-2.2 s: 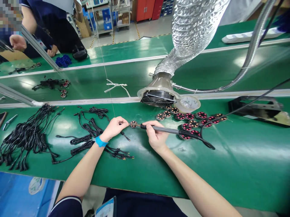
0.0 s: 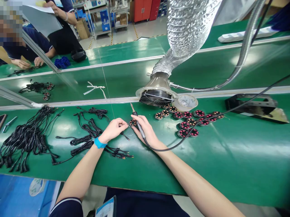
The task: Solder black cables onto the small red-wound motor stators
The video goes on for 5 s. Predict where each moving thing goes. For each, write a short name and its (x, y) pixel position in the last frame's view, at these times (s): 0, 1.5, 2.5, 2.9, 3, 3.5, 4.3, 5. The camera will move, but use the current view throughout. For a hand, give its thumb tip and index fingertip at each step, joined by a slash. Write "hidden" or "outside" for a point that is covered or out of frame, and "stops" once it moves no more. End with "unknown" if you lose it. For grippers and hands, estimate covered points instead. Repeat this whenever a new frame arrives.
grey soldering iron: (140, 127) (156, 134) (153, 130) (142, 126) (140, 126) (140, 125) (141, 125) (135, 126)
thin solder wire: (102, 68) (103, 69) (103, 68) (98, 55) (97, 49) (94, 40) (93, 40) hidden
right hand: (135, 127)/(131, 116) (144, 128)/(139, 130) (145, 123)/(141, 121) (136, 126)/(134, 113) (135, 127)/(133, 113) (134, 126)/(132, 114) (135, 126)/(132, 115) (133, 125)/(127, 117)

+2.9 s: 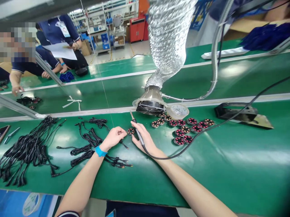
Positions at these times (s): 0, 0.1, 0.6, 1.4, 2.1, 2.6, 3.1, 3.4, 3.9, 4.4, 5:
grey soldering iron: (139, 134) (138, 134) (138, 133) (138, 134) (133, 134) (134, 135) (148, 138) (188, 144) (183, 147) (141, 136) (140, 135)
red-wound motor stator: (130, 131) (131, 131) (132, 130) (132, 131) hidden hidden hidden (127, 113) stops
red-wound motor stator: (155, 124) (155, 124) (155, 124) (155, 124) (155, 124) (155, 124) (155, 124) (155, 124) (152, 128) (133, 138) (134, 136)
thin solder wire: (100, 74) (99, 69) (97, 63) (96, 63) hidden hidden hidden hidden (111, 51) (96, 75) (103, 80)
left hand: (127, 133)/(126, 136) (128, 133)/(126, 136) (127, 132)/(125, 135) (129, 133)/(127, 134) (128, 135)/(127, 137) (128, 127)/(126, 125) unknown
right hand: (134, 135)/(131, 122) (133, 135)/(130, 122) (133, 134)/(130, 123) (133, 134)/(130, 124) (131, 133)/(125, 126) (131, 135)/(127, 124) (143, 132)/(138, 125) (176, 139)/(185, 132) (174, 141)/(178, 134) (139, 138)/(131, 128) (135, 140)/(131, 128)

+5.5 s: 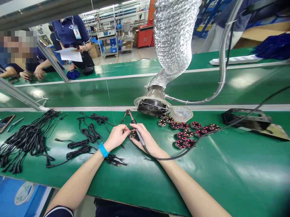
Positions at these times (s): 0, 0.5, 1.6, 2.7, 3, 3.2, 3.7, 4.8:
thin solder wire: (106, 75) (104, 71) (104, 70) (102, 71) (103, 71) (103, 72) (105, 72) (119, 74)
left hand: (130, 131)/(129, 134) (130, 133)/(129, 135) (131, 131)/(127, 136) (131, 132)/(126, 138) (132, 135)/(128, 139) (131, 135)/(128, 139) (127, 138)/(125, 139) (129, 134)/(132, 135)

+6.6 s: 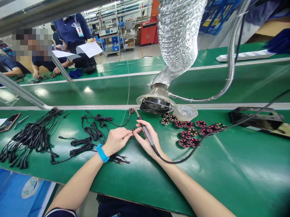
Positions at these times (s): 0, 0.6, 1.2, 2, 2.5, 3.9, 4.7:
grey soldering iron: (147, 133) (146, 133) (143, 133) (152, 132) (161, 132) stops
thin solder wire: (129, 75) (114, 76) hidden hidden (109, 74) stops
right hand: (135, 132)/(138, 122) (134, 133)/(137, 123) (136, 132)/(135, 124) (144, 126)/(141, 120) (148, 127)/(143, 129) stops

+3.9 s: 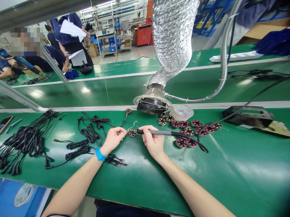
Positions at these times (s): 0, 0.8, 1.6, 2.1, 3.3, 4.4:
grey soldering iron: (157, 133) (157, 133) (136, 135) (137, 135) (157, 136) (157, 135)
right hand: (144, 128)/(139, 130) (145, 128)/(140, 129) (130, 131)/(125, 124) (132, 131)/(127, 124) (144, 131)/(139, 134) (145, 130)/(140, 133)

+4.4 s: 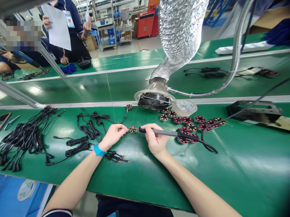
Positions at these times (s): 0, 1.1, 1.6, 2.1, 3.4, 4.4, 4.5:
grey soldering iron: (159, 132) (137, 133) (137, 133) (161, 132) (159, 131) (149, 131) (148, 130)
right hand: (147, 127)/(142, 129) (133, 130)/(127, 122) (133, 131)/(128, 123) (149, 126)/(143, 131) (147, 126)/(141, 131) (141, 124)/(137, 119) (141, 126)/(137, 118)

